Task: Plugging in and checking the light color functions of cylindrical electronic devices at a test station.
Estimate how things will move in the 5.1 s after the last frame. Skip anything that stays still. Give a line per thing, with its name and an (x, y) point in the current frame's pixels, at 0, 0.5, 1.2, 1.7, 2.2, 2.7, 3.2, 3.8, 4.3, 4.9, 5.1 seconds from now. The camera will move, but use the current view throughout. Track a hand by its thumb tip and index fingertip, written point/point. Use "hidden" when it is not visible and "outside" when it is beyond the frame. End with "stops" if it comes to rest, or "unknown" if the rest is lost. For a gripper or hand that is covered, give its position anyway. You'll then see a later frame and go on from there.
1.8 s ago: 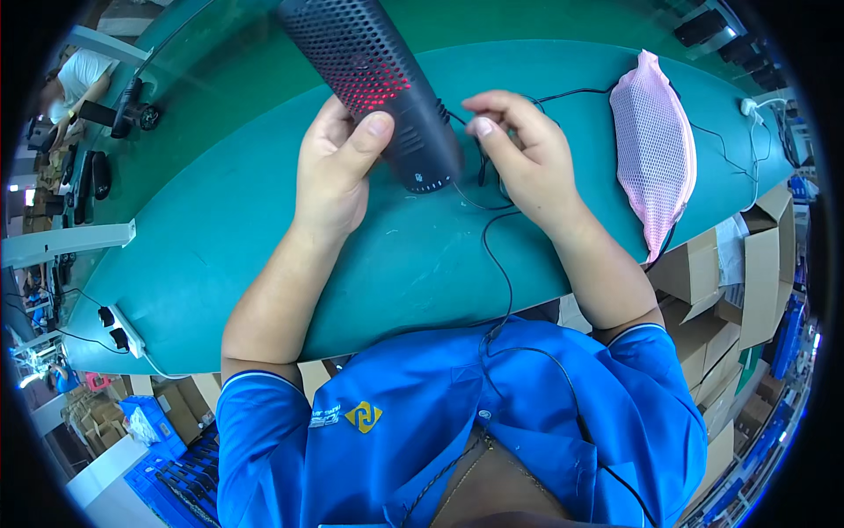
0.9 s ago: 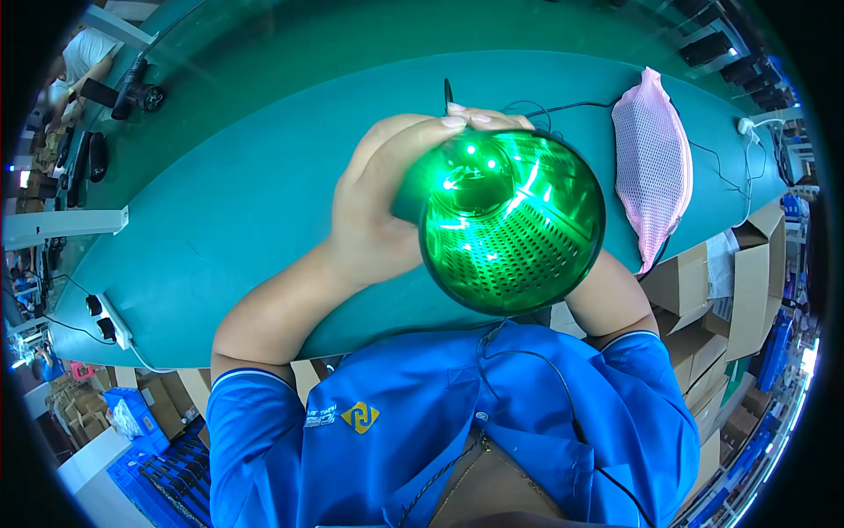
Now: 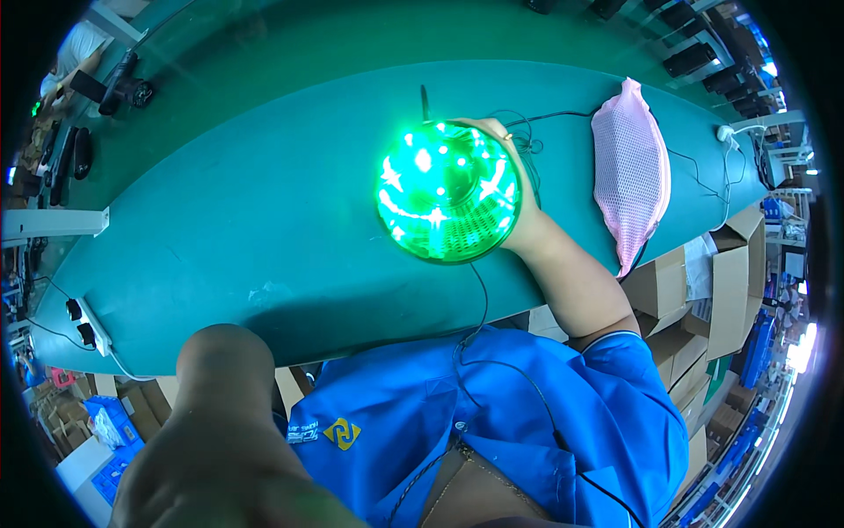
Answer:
black perforated cylindrical device: (448, 189) (447, 206) (445, 227) (448, 226) (450, 226) (448, 224) (456, 242) (457, 230) (458, 232) (461, 235) (463, 239)
left hand: (410, 311)/(378, 207) (420, 261)/(401, 132) (423, 224)/(428, 150) (424, 221)/(427, 150) unknown
right hand: (437, 199)/(436, 131) (432, 199)/(429, 134) (429, 221)/(411, 160) (425, 225)/(411, 160) (427, 224)/(408, 158) (425, 229)/(405, 166) (418, 208)/(410, 153) (418, 235)/(410, 162) stops

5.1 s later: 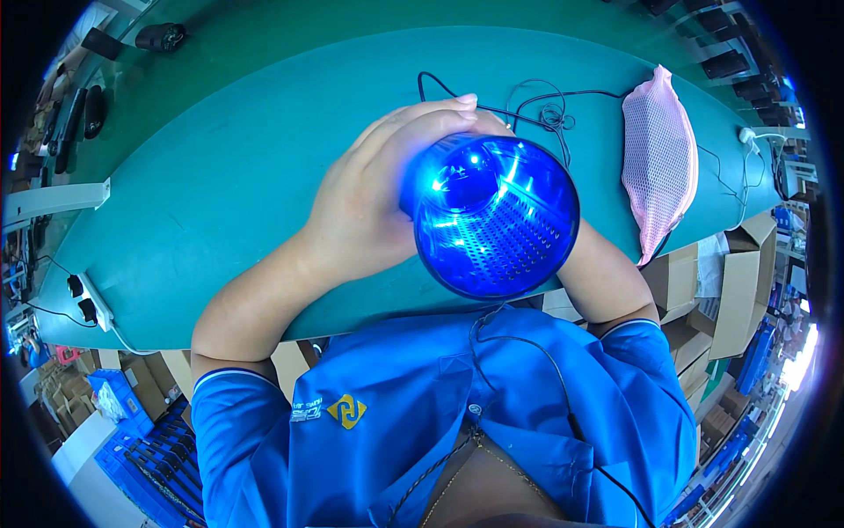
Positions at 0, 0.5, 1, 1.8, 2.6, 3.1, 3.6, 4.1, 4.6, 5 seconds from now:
black perforated cylindrical device: (493, 213) (493, 220) (401, 272) (508, 273) (452, 257) (389, 79) outside hidden outside outside
black power cable: (530, 120) (530, 120) (530, 120) (530, 120) (530, 120) (530, 105) (560, 103) (602, 135) (547, 95) (539, 95)
thin black audio cable: hidden hidden hidden hidden hidden (517, 268) (527, 248) (561, 197) (525, 193) (512, 202)
left hand: (442, 196)/(465, 122) (448, 193)/(474, 121) (442, 188)/(453, 108) (467, 208)/(498, 150) (453, 210)/(455, 100) (414, 161)/(399, 87) (420, 124)/(421, 18) outside outside outside
right hand: (440, 205)/(438, 126) (439, 202)/(438, 124) (479, 135)/(455, 150) (467, 173)/(450, 156) (482, 161)/(464, 168) (463, 175)/(451, 147) (504, 168)/(505, 147) (649, 120)/(642, 122) (559, 121)/(539, 120) (512, 150)/(503, 146)

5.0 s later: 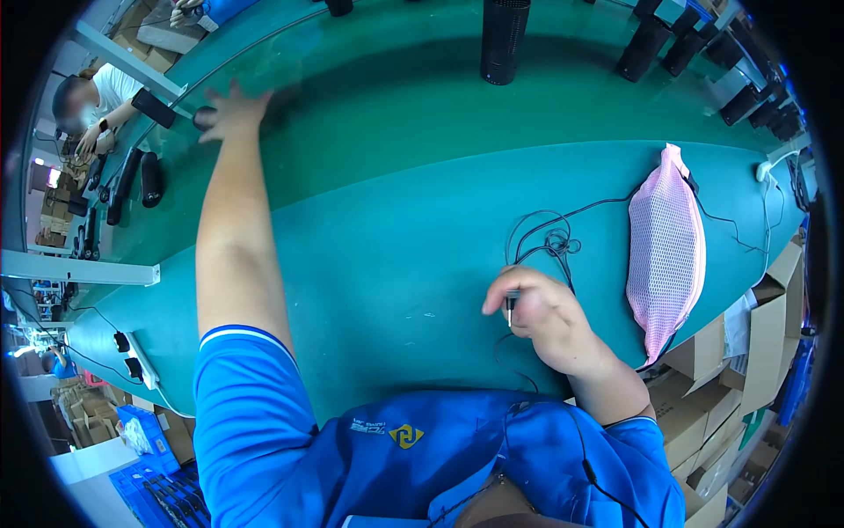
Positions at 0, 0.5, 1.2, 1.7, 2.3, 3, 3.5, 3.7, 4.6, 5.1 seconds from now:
black perforated cylindrical device: (204, 119) (317, 134) (395, 223) (437, 236) (394, 227) (360, 219) (391, 240) (392, 239) (375, 234) (467, 320)
black power cable: (525, 248) (527, 260) (524, 271) (527, 272) (517, 304) (494, 284) stops
thin black audio cable: (498, 350) (492, 359) (491, 368) (492, 362) (492, 366) (488, 363) (504, 407) (504, 406) (482, 369) (482, 369)
left hand: (268, 90)/(236, 77) (275, 174)/(325, 148) (435, 326)/(433, 223) (451, 333)/(447, 247) (422, 291)/(418, 221) (399, 273)/(379, 213) (428, 302)/(398, 231) (429, 304)/(401, 233) (415, 293)/(388, 222) (447, 343)/(427, 279)
right hand: (498, 307)/(490, 303) (485, 301)/(481, 301) (485, 290)/(483, 313) (475, 300)/(481, 317) (484, 299)/(477, 241) (499, 292)/(506, 275) (464, 311)/(478, 326) (462, 311)/(473, 324) (461, 296)/(468, 247) (433, 349)/(445, 265)

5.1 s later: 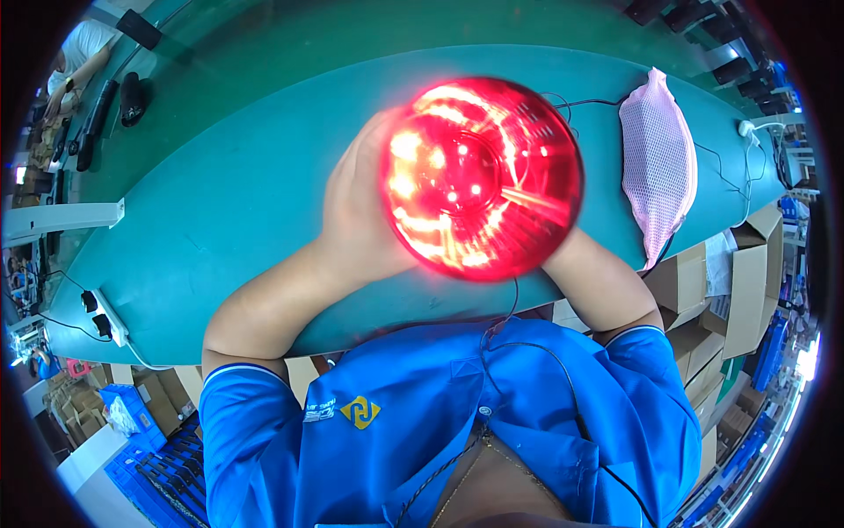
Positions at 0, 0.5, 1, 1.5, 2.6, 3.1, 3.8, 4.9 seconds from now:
black perforated cylindrical device: (480, 178) (504, 253) (506, 244) (506, 233) (507, 247) (506, 247) (386, 254) (552, 279)
left hand: (456, 213)/(434, 137) (469, 210)/(469, 140) (464, 204)/(464, 143) (461, 207)/(464, 141) (460, 206)/(466, 140) (460, 205)/(463, 140) (444, 194)/(436, 127) (472, 223)/(480, 156)
right hand: (440, 218)/(453, 122) (441, 221)/(464, 136) (445, 220)/(455, 141) (445, 213)/(451, 140) (441, 220)/(456, 133) (437, 225)/(456, 132) (474, 177)/(451, 152) (461, 190)/(447, 188)

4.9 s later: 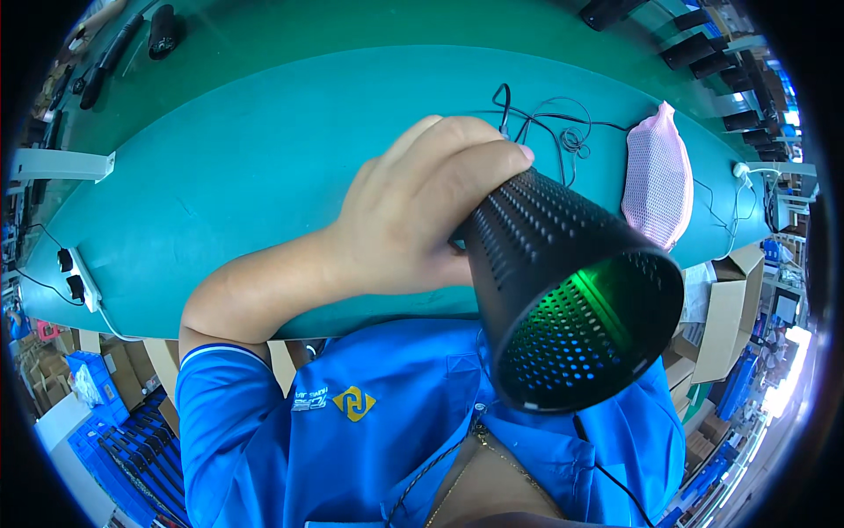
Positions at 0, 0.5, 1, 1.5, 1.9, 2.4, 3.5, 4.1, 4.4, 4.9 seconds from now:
black perforated cylindrical device: (561, 284) (489, 156) (437, 94) (478, 53) outside outside hidden hidden hidden hidden
black perforated cylindrical device: (162, 32) (162, 32) (162, 32) (162, 32) (162, 32) (162, 32) (311, 52) (293, 70) (299, 78) (314, 84)
black power cable: (531, 117) (531, 117) (544, 132) (571, 139) (633, 159) (584, 119) (558, 134) (522, 147) (526, 145) (515, 153)
thin black audio cable: hidden hidden (525, 276) (542, 266) (610, 217) (554, 207) (490, 234) (471, 274) (476, 284) (479, 263)
left hand: (496, 220)/(526, 157) (473, 205)/(479, 109) (458, 178)/(467, 96) (515, 123)/(491, 37) outside (567, 3)/outside (317, 136)/(350, 65) (325, 145)/(335, 82) (371, 184)/(360, 108) (341, 117)/(355, 94)
right hand: (476, 188)/(462, 183) (502, 143)/(487, 141) (492, 198)/(485, 180) (527, 192)/(533, 180) (697, 189)/(689, 187) (594, 154)/(583, 145) (515, 130)/(505, 150) (411, 153)/(411, 174) (408, 161)/(421, 174) (425, 153)/(403, 138)

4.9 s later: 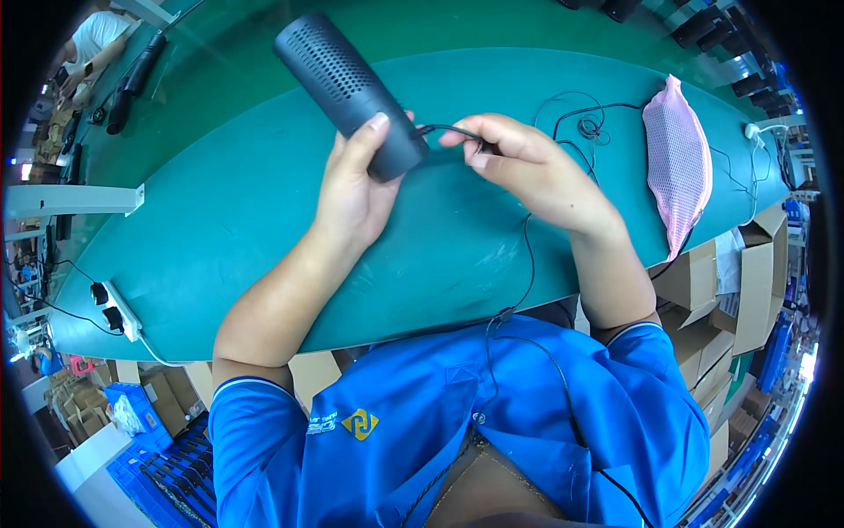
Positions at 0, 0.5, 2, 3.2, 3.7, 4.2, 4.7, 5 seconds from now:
black perforated cylindrical device: (352, 96) (368, 101) (347, 107) (485, 231) (486, 221) (485, 225) (484, 239) (484, 242)
black power cable: (547, 143) (541, 150) (507, 118) stops
thin black audio cable: (529, 248) (533, 265) (523, 290) hidden hidden hidden hidden hidden
left hand: (382, 125)/(389, 104) (399, 143)/(408, 113) (389, 152)/(374, 100) (449, 210)/(433, 139) (447, 202)/(433, 141) (448, 200)/(434, 143) (449, 204)/(436, 148) (454, 208)/(442, 152)
right hand: (466, 151)/(444, 140) (464, 177)/(444, 84) (448, 168)/(451, 165) (426, 216)/(429, 133) (434, 208)/(429, 137) stops

